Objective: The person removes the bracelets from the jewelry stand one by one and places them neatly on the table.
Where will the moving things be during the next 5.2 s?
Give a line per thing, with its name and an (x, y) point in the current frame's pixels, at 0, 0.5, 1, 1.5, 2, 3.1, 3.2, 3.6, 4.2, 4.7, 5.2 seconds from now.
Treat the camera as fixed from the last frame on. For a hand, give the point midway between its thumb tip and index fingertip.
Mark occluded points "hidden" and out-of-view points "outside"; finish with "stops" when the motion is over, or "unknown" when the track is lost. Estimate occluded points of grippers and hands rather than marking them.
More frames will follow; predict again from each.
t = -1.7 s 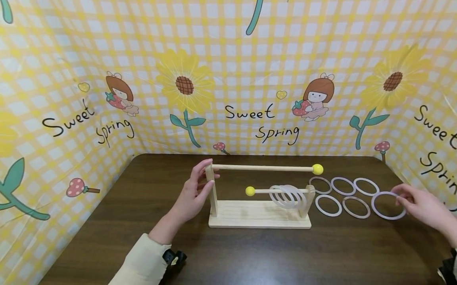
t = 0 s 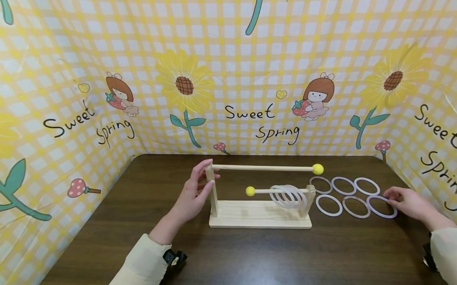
translucent white bangle: (283, 198) (283, 198) (283, 198) (283, 198) (283, 198) (279, 197) (277, 196) (267, 197) (264, 198) (265, 199) (257, 198)
translucent pale pink bangle: (289, 196) (289, 196) (289, 196) (289, 196) (289, 196) (289, 196) (285, 196) (272, 196) stops
right hand: (375, 199) (371, 189) (356, 187) (332, 200) (304, 208) (285, 209) (283, 209) (274, 210) (260, 209) (255, 207) (251, 207)

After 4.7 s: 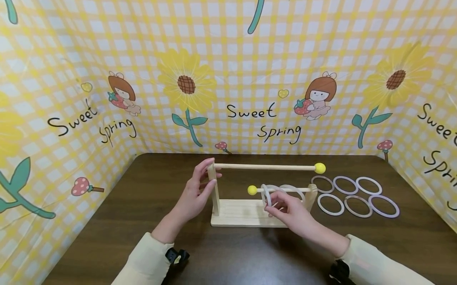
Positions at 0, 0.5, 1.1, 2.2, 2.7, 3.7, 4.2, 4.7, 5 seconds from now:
translucent white bangle: (267, 198) (259, 197) (250, 196) (283, 204) (315, 201) (345, 203) (348, 214) (344, 224) (344, 226)
right hand: (257, 206) (253, 206) (247, 203) (284, 202) (316, 196) (343, 193) (343, 202) (337, 211) (335, 213)

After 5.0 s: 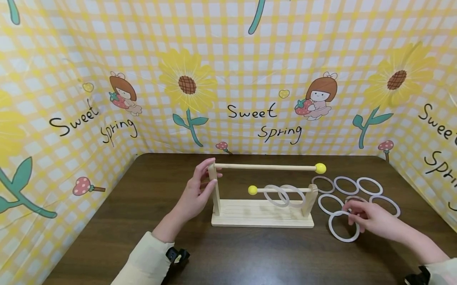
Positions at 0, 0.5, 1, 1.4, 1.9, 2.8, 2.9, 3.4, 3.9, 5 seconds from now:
translucent pale pink bangle: (276, 196) (276, 196) (276, 196) (276, 196) (276, 196) (276, 196) (276, 196) (276, 196) (276, 196) (263, 195)
translucent whitish bangle: (292, 196) (292, 196) (292, 196) (292, 196) (292, 196) (292, 196) (292, 196) (287, 195) (281, 195) hidden
right hand: (335, 213) (333, 218) (333, 218) (333, 212) (324, 203) (289, 205) (287, 205) (281, 200) (274, 200) (258, 195)

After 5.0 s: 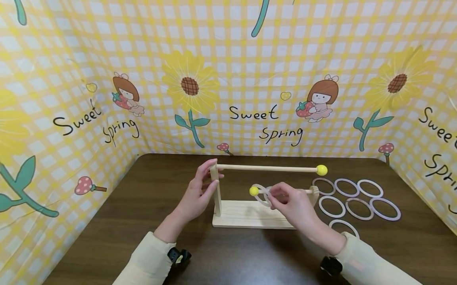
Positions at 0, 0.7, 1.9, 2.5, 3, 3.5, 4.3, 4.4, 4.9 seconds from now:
translucent pale pink bangle: (264, 196) (256, 202) (319, 207) (355, 206) (378, 215) (379, 225) (377, 235) (376, 235) (373, 234)
right hand: (260, 196) (257, 198) (320, 198) (355, 196) (372, 202) (372, 210) (366, 223) stops

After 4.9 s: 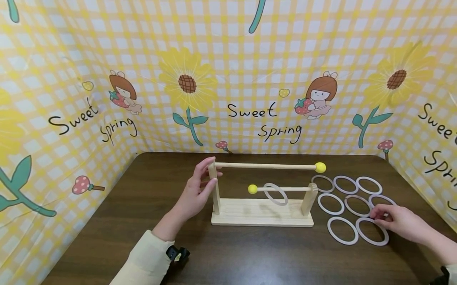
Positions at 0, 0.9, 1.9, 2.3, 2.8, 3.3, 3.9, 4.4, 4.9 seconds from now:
translucent whitish bangle: (276, 194) (276, 194) (276, 194) (276, 194) (275, 195) (268, 196) (257, 194) (252, 195) (264, 200)
right hand: (362, 219) (332, 201) (290, 200) (280, 199) (272, 199) (264, 199) (254, 197) (250, 197) (264, 197)

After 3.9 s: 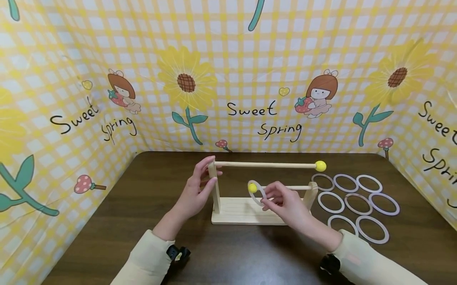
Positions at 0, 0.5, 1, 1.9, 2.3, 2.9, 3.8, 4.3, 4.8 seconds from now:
translucent whitish bangle: (257, 193) (252, 195) (264, 200) (317, 203) (338, 202) (370, 203) (403, 219) (405, 227) hidden
right hand: (254, 197) (251, 196) (264, 196) (318, 196) (341, 195) (370, 193) (397, 206) (397, 214) unknown

